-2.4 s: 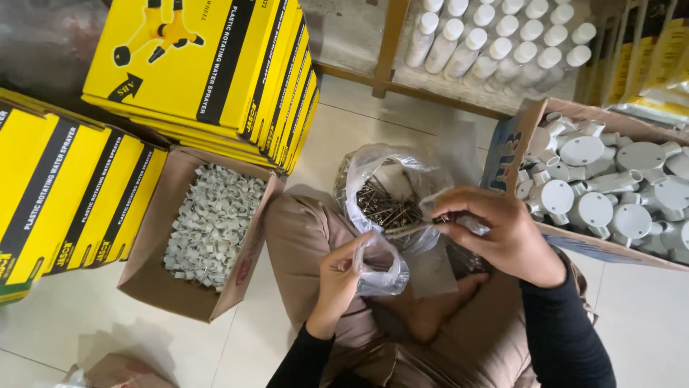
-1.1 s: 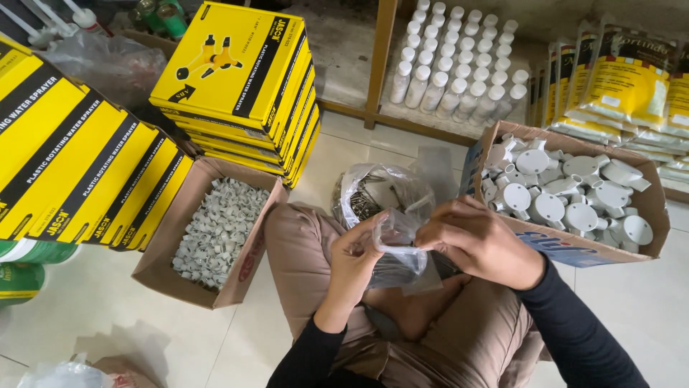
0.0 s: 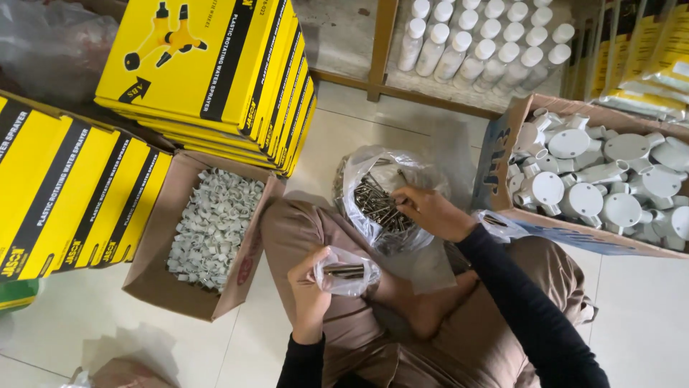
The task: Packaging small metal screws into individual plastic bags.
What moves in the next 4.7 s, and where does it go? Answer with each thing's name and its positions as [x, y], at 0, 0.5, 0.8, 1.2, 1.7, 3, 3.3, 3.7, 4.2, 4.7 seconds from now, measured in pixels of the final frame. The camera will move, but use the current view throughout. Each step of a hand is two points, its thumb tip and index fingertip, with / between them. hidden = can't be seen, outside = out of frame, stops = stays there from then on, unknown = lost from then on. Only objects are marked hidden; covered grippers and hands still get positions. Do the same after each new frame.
small clear plastic bag: [348, 274] [358, 257] [357, 246] [360, 260] [366, 258] [398, 310] [391, 294] [363, 278] [374, 250] [378, 242]
bunch of long metal screws: hidden hidden [388, 183] [383, 177] [382, 186] [388, 295] hidden hidden hidden hidden
left hand: [332, 283]/[329, 252] [351, 257]/[346, 237] [347, 237]/[338, 217] [346, 248]/[339, 228] [350, 243]/[345, 220] [398, 289]/[396, 251] [371, 289]/[376, 242] [343, 282]/[350, 247] [356, 251]/[365, 228] [358, 242]/[371, 216]
right hand: [398, 209]/[393, 196] [378, 205]/[382, 197] [392, 189]/[395, 190] [387, 180]/[391, 178] [387, 192]/[391, 186] [397, 301]/[387, 299] [424, 276]/[410, 272] [409, 195]/[403, 189] [367, 168]/[357, 164] [373, 178]/[372, 172]

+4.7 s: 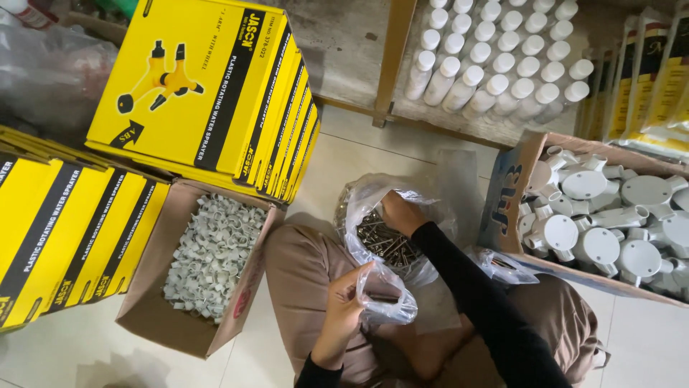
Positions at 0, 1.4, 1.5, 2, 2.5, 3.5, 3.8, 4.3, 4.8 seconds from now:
small clear plastic bag: [385, 295] [404, 357] [400, 351] [404, 359] [411, 373] [370, 331] [366, 317] [365, 296] [366, 301]
bunch of long metal screws: hidden outside outside [415, 369] outside hidden hidden hidden hidden
left hand: [365, 298]/[378, 263] [380, 338]/[376, 288] [374, 336]/[371, 286] [386, 352]/[384, 303] [391, 367]/[394, 316] [355, 339]/[354, 298] [352, 323]/[353, 288] [350, 303]/[352, 274] [351, 305]/[353, 275]
right hand: [380, 208]/[379, 201] outside outside [450, 384]/outside outside [437, 294]/[431, 280] [414, 246]/[409, 231] [401, 246]/[401, 235] [399, 243]/[399, 232]

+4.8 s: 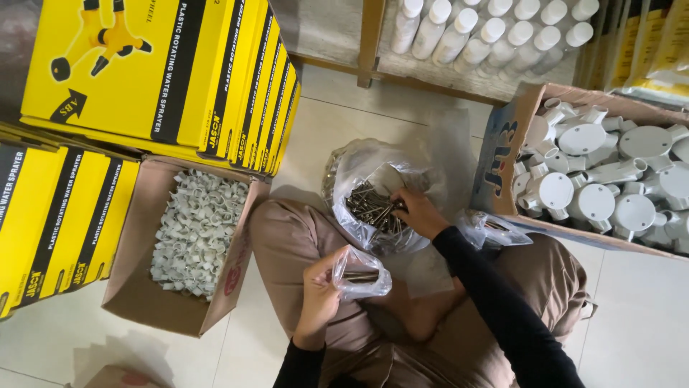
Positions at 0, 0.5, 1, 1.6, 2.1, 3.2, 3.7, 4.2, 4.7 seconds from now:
small clear plastic bag: [361, 275] [359, 278] [377, 288] [414, 359] [401, 368] [349, 270] [350, 267] [365, 283] [388, 323]
bunch of long metal screws: [388, 210] [388, 205] [419, 248] [426, 336] hidden hidden hidden hidden hidden
bunch of long metal screws: hidden hidden hidden hidden hidden [398, 198] [403, 200] [421, 205] [393, 318]
left hand: [345, 280]/[347, 249] [341, 282]/[345, 250] [361, 271]/[360, 241] [406, 345]/[407, 302] [395, 361]/[395, 301] [335, 269]/[331, 244] [335, 266]/[331, 240] [339, 273]/[340, 238] [366, 307]/[367, 268]
right hand: [393, 212]/[392, 201] [402, 211]/[393, 204] [430, 246]/[421, 234] [446, 346]/[416, 334] [402, 377]/[383, 366] [401, 201]/[407, 194] [404, 208]/[416, 211] [411, 216]/[417, 209] [380, 332]/[384, 318]

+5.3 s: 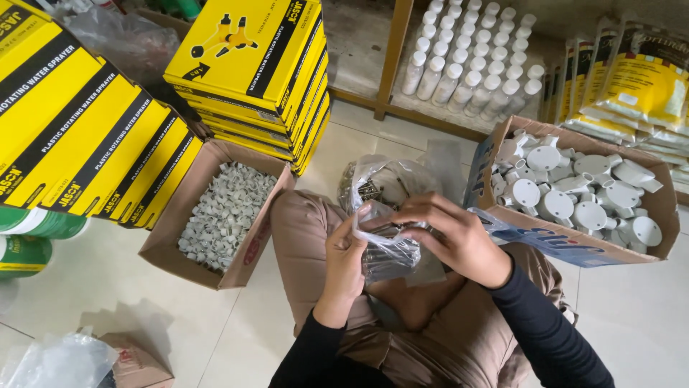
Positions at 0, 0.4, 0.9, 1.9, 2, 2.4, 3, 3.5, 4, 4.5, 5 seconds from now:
small clear plastic bag: [388, 248] [389, 246] [392, 243] [384, 241] [366, 240] [348, 217] [356, 215] [357, 218] [366, 230] [390, 246] [398, 263]
bunch of long metal screws: [385, 225] [394, 232] [406, 238] hidden hidden hidden hidden hidden hidden hidden hidden
bunch of long metal screws: hidden hidden hidden hidden hidden hidden hidden hidden [403, 191] [404, 220] hidden
left hand: [361, 227]/[367, 204] [366, 232]/[370, 205] [379, 235]/[383, 206] [361, 236]/[370, 212] [343, 234]/[349, 219] [340, 208]/[341, 212] [345, 218]/[341, 206] [347, 215]/[347, 205] [347, 212]/[342, 197] [378, 228]/[373, 207] [385, 240]/[382, 217]
right hand: [404, 233]/[394, 218] [412, 237]/[406, 241] [430, 238]/[421, 248] [431, 224]/[422, 221] [432, 205]/[422, 196] [403, 200]/[397, 194] [392, 220]/[387, 218] [388, 216]/[393, 215] [405, 193]/[403, 191] [416, 226]/[404, 210] [397, 246]/[383, 236]

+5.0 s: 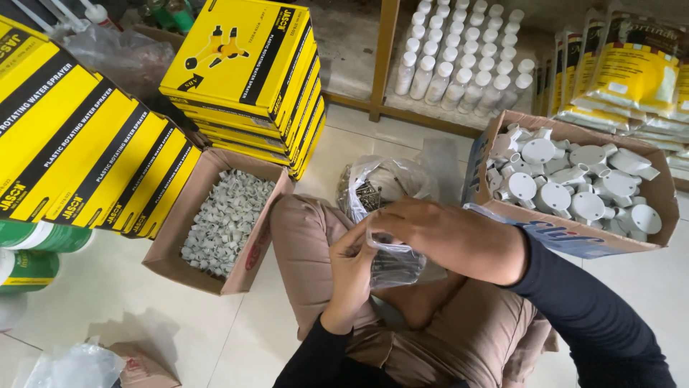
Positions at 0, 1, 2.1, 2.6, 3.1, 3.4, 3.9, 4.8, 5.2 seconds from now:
small clear plastic bag: [395, 257] [352, 230] [360, 229] [361, 234] [360, 233] [370, 238] [383, 254] [385, 256] [391, 256]
bunch of long metal screws: hidden hidden hidden hidden hidden [404, 189] [368, 215] [375, 236] [386, 240]
left hand: [382, 234]/[379, 213] [332, 214]/[340, 208] [339, 217]/[337, 205] [340, 223]/[337, 209] [342, 222]/[337, 206] [348, 221]/[344, 205] [366, 227]/[361, 209] [370, 241]/[366, 223] [375, 242]/[372, 223]
right hand: [392, 238]/[378, 230] [402, 209]/[403, 209] [403, 226]/[400, 220] [387, 238]/[391, 231] [388, 242]/[392, 238] [402, 195]/[403, 194] [374, 218]/[375, 214] [386, 238]/[390, 237] [402, 238]/[405, 243]

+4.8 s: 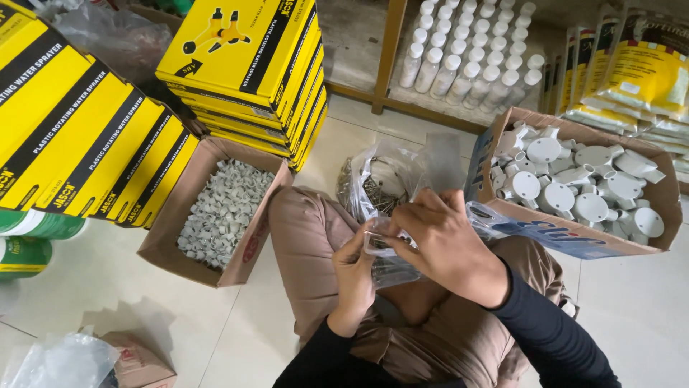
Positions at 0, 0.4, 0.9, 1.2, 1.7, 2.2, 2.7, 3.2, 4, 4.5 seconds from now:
small clear plastic bag: [390, 255] [395, 256] [367, 240] [354, 234] [354, 217] [371, 222] [382, 237] [382, 237] [403, 259] [398, 234]
bunch of long metal screws: hidden hidden hidden hidden [388, 207] [394, 172] [373, 211] [382, 219] hidden hidden
left hand: [374, 240]/[371, 220] [380, 241]/[377, 221] [347, 226]/[344, 212] [339, 225]/[336, 215] [342, 204]/[343, 197] [350, 203]/[350, 192] [358, 215]/[356, 199] [358, 218]/[361, 208] [381, 227]/[385, 226] [381, 224]/[387, 223]
right hand: [393, 238]/[397, 238] [409, 238]/[412, 244] [414, 198]/[418, 191] [401, 206]/[395, 199] [389, 209]/[395, 205] [408, 175]/[406, 169] [390, 215]/[387, 208] [409, 220]/[399, 215] [432, 249]/[429, 255] [425, 228]/[420, 235]

